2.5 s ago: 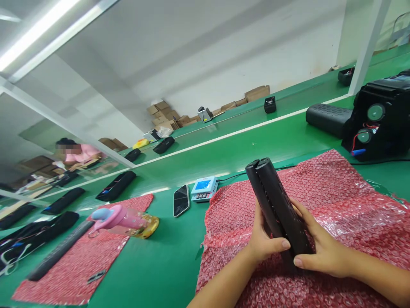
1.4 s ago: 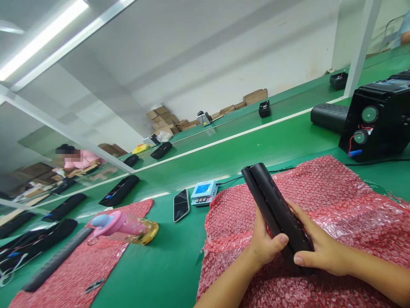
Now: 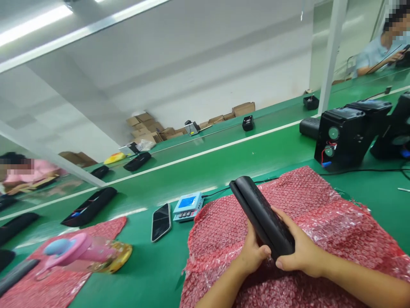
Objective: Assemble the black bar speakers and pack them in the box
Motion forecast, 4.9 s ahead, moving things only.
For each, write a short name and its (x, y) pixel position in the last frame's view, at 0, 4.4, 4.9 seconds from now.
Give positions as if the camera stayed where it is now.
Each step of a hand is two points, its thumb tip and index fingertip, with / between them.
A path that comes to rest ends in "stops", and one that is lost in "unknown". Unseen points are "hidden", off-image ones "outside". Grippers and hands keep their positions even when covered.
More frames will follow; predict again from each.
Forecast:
black curved speaker cover: (266, 217) (321, 187) (321, 187)
left hand: (267, 251)/(264, 209) (239, 194)/(238, 190) (240, 192)/(239, 193)

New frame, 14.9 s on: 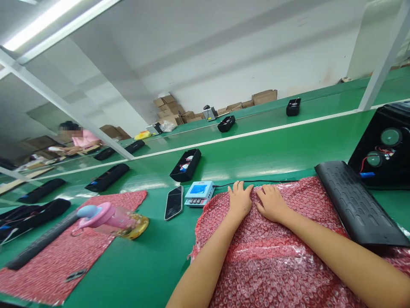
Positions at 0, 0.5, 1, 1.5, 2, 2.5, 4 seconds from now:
black speaker body with drivers: (186, 165) (186, 165) (186, 165) (186, 165) (186, 165) (186, 165) (209, 140)
left hand: (247, 194)/(252, 186) (246, 194)/(252, 186) (247, 193)/(253, 185) (246, 195)/(252, 188) (245, 195)/(253, 186) (240, 179)/(243, 170) (209, 123)/(207, 137)

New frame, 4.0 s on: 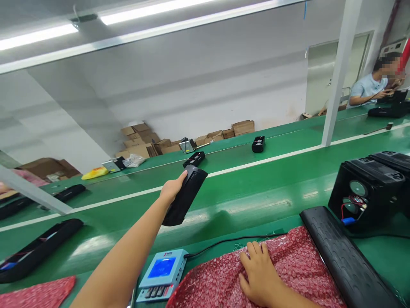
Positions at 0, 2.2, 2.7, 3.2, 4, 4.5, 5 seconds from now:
black curved speaker cover: (340, 261) (349, 285) outside hidden outside outside outside
black speaker body with drivers: (184, 196) outside outside outside outside outside outside
left hand: (186, 172)/(183, 186) outside unknown
right hand: (239, 275)/(239, 259) (370, 281)/(327, 256) outside unknown

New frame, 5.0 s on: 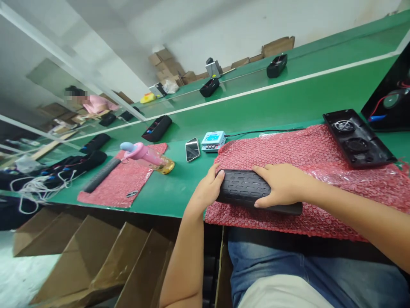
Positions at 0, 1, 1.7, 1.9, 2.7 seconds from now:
left hand: (222, 170)/(223, 165) (243, 209)/(252, 170) (246, 212)/(252, 167) (244, 210)/(252, 167) (237, 202)/(248, 171)
right hand: (255, 204)/(254, 173) (253, 207)/(256, 174) (255, 206)/(256, 174) (251, 202)/(254, 169) (240, 189)/(246, 172)

